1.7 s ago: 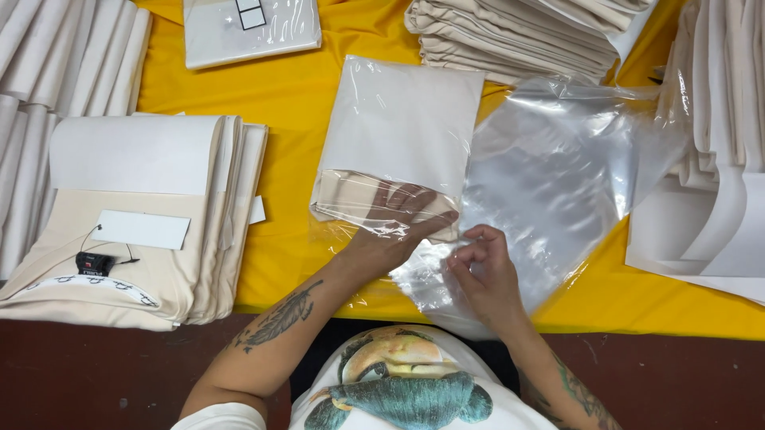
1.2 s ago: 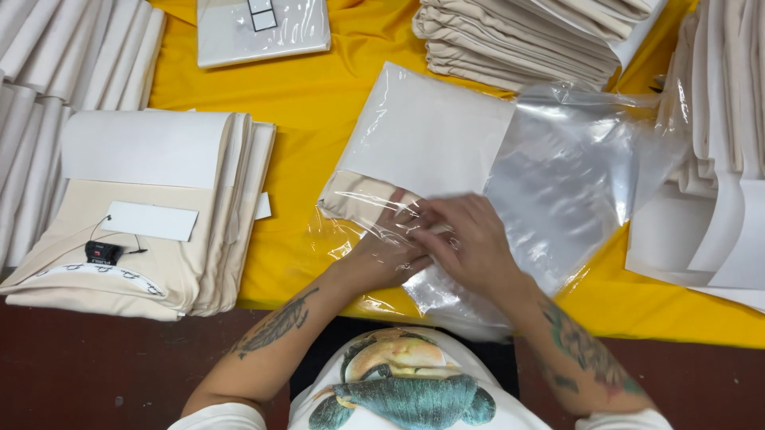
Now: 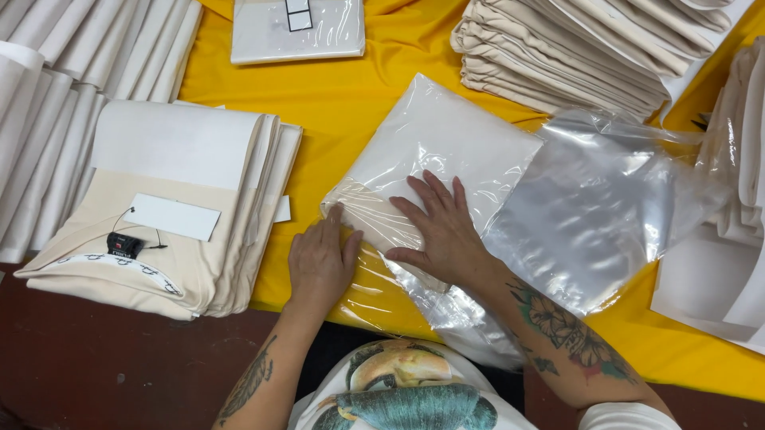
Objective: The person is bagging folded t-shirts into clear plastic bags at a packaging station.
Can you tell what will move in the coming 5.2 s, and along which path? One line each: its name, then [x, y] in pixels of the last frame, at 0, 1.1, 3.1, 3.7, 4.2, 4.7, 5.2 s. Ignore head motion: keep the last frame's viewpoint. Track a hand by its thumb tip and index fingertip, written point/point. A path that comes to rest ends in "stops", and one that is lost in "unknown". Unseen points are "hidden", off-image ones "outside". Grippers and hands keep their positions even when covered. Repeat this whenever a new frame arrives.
folded cream t-shirt in clear plastic bag: [430, 179] [394, 161] [392, 165] [389, 157] [396, 158] stops
left hand: [357, 233]/[338, 211] [398, 315]/[399, 310] [406, 315]/[402, 305] [386, 272]/[394, 254] [383, 290]/[381, 283] [351, 301]/[351, 288] [359, 308]/[358, 304]
right hand: [384, 255]/[392, 202] [371, 257]/[360, 221] [570, 233]/[432, 248] [368, 231]/[351, 194] [378, 220]/[364, 191] [370, 238]/[366, 193] [371, 237]/[367, 194]

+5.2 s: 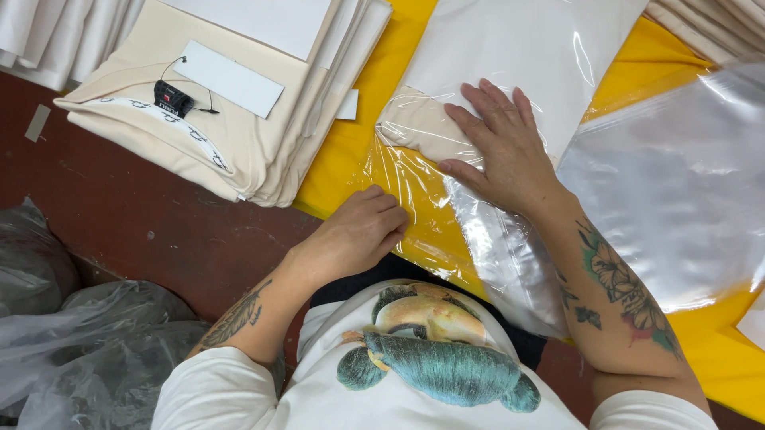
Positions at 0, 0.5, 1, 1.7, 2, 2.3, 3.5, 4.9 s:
folded cream t-shirt in clear plastic bag: [502, 74] [506, 79] [503, 79] [500, 80] [495, 81] [495, 82] [496, 84] [511, 110]
left hand: [402, 236]/[401, 232] [401, 242]/[403, 236] [394, 234]/[396, 242] [398, 245]/[406, 234] [403, 241]/[406, 236] [403, 242]/[403, 241] [290, 272]/[313, 253] [555, 86]/[551, 65]
right hand: [438, 163]/[446, 111] [437, 166]/[444, 112] [440, 166]/[446, 112] [437, 167]/[442, 112] [435, 166]/[441, 112] [436, 168]/[440, 112] [479, 162]/[468, 113] [522, 264]/[543, 288]

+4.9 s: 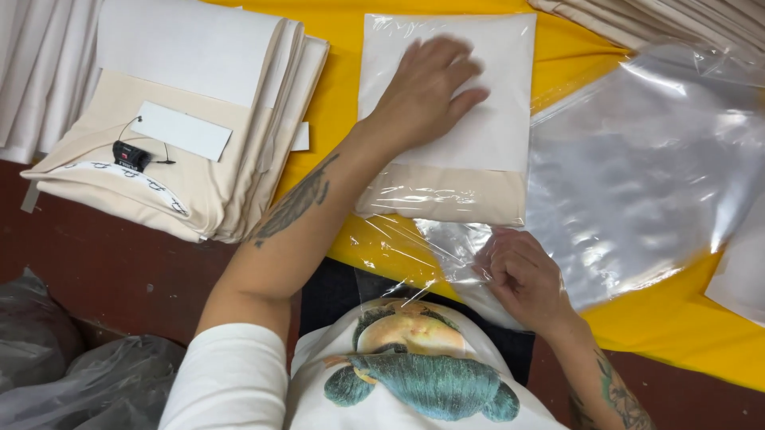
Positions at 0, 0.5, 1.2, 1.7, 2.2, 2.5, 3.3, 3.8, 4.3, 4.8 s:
folded cream t-shirt in clear plastic bag: [445, 122] [443, 125] [426, 139] [422, 141] [417, 139] [416, 136] [420, 129] [418, 121] stops
left hand: [483, 94]/[477, 75] [493, 95]/[497, 58] [393, 170]/[396, 135] [290, 293]/[292, 266] [346, 258]/[354, 248] [348, 256]/[356, 250] [325, 197]/[344, 198] [334, 169]/[339, 172] [335, 161]/[337, 168] [446, 228]/[458, 192]
right hand: [479, 265]/[502, 285] [510, 289]/[536, 301] [491, 263]/[491, 255] [482, 276]/[481, 267] [486, 267]/[489, 263] [492, 258]/[494, 255] [510, 212]/[503, 224] [505, 180]/[504, 195] [506, 179]/[509, 188] [505, 180]/[508, 186]

